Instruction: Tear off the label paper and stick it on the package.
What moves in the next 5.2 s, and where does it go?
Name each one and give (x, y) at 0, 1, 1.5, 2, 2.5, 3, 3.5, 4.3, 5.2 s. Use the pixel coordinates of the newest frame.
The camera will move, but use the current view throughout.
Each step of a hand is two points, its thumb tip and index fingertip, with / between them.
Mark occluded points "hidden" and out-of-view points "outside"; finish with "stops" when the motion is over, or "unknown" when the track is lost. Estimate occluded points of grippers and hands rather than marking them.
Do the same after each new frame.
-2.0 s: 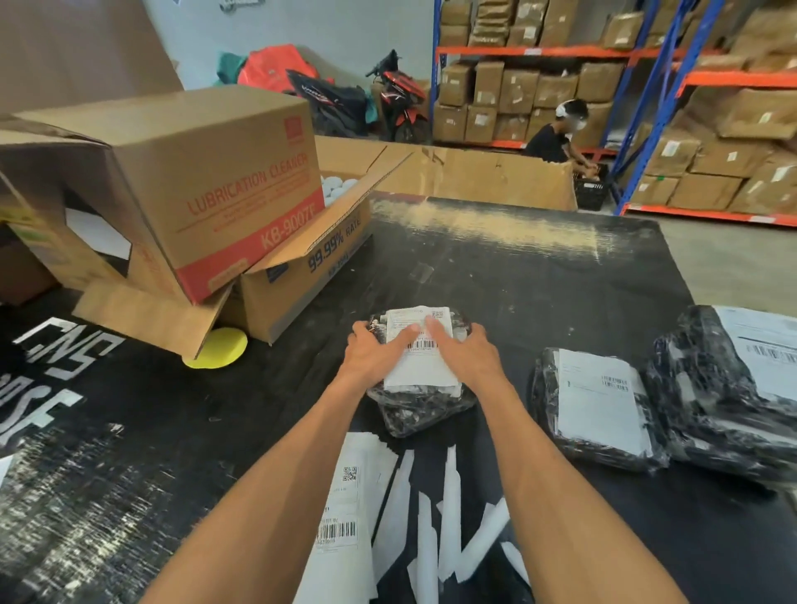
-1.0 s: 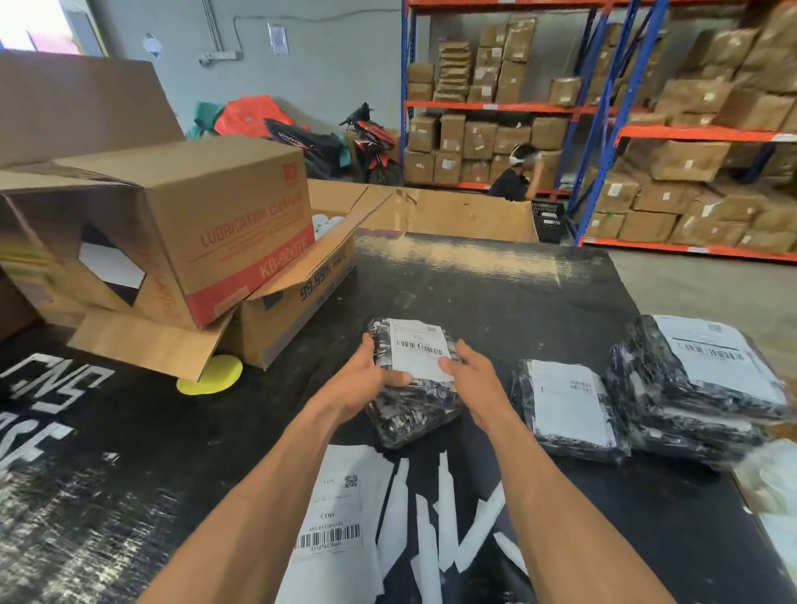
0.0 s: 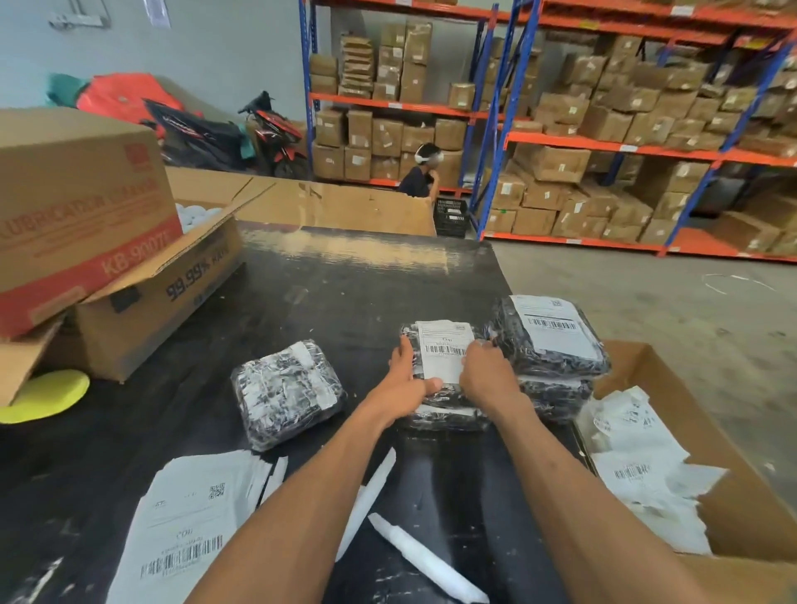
white barcode shipping label: (184, 538) (191, 542) (212, 549) (213, 468) (187, 432) (198, 504) (202, 520) (203, 459) (129, 348)
white label backing paper: hidden hidden hidden hidden hidden hidden hidden (291, 421) (318, 442)
left hand: (443, 382)/(403, 336) (181, 507)/(187, 484) (192, 528)/(193, 489) (204, 480)/(164, 417) (181, 430)/(139, 387) (205, 435)/(221, 421) (200, 436)/(217, 433) (167, 399)/(185, 417) (36, 295)/(77, 297)
right hand: (477, 367)/(481, 351) (208, 520)/(264, 517) (265, 506)/(275, 519) (269, 432)/(267, 448) (255, 438)/(253, 440) (235, 424)/(226, 425) (232, 435)/(219, 433) (258, 440)/(250, 460) (366, 475)/(368, 501)

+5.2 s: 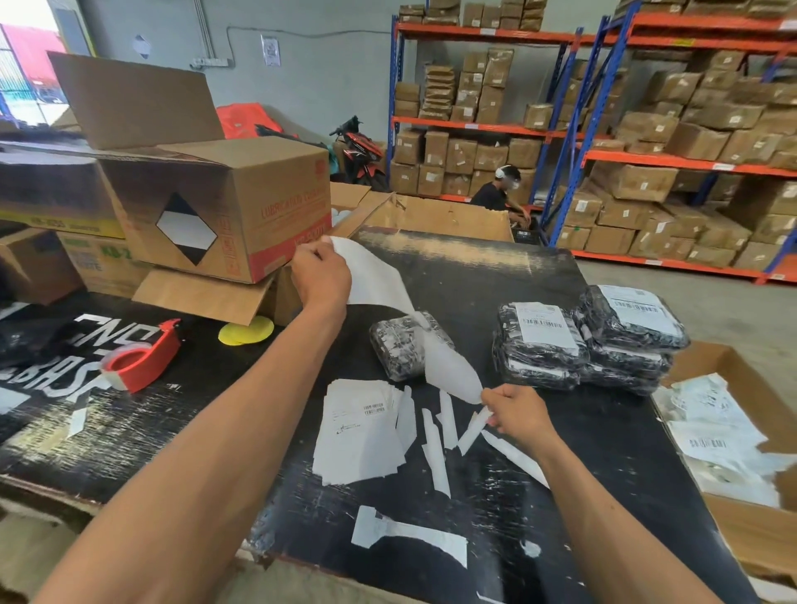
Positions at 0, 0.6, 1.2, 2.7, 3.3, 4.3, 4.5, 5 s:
black plastic-wrapped package: (407, 345) (407, 345) (407, 345) (427, 308) (424, 310) (427, 312) (427, 311) (435, 308)
white barcode shipping label: (370, 276) (430, 307) (431, 316) (417, 335) (407, 340) (417, 347) (415, 344) (419, 338)
white label backing paper: (451, 369) (476, 426) stops
left hand: (321, 243)/(333, 249) (413, 283)/(417, 292) (409, 307)/(408, 310) (394, 335)/(375, 327) (394, 335)/(377, 329) (394, 309)/(374, 330) (404, 329)/(376, 327) (405, 331)/(383, 317)
right hand: (485, 395)/(488, 412) (478, 309)/(457, 349) (446, 311)/(441, 312) (430, 338)/(450, 347) (412, 329)/(406, 316) (445, 308)/(447, 320) (420, 324)/(449, 326) (429, 337)/(444, 320)

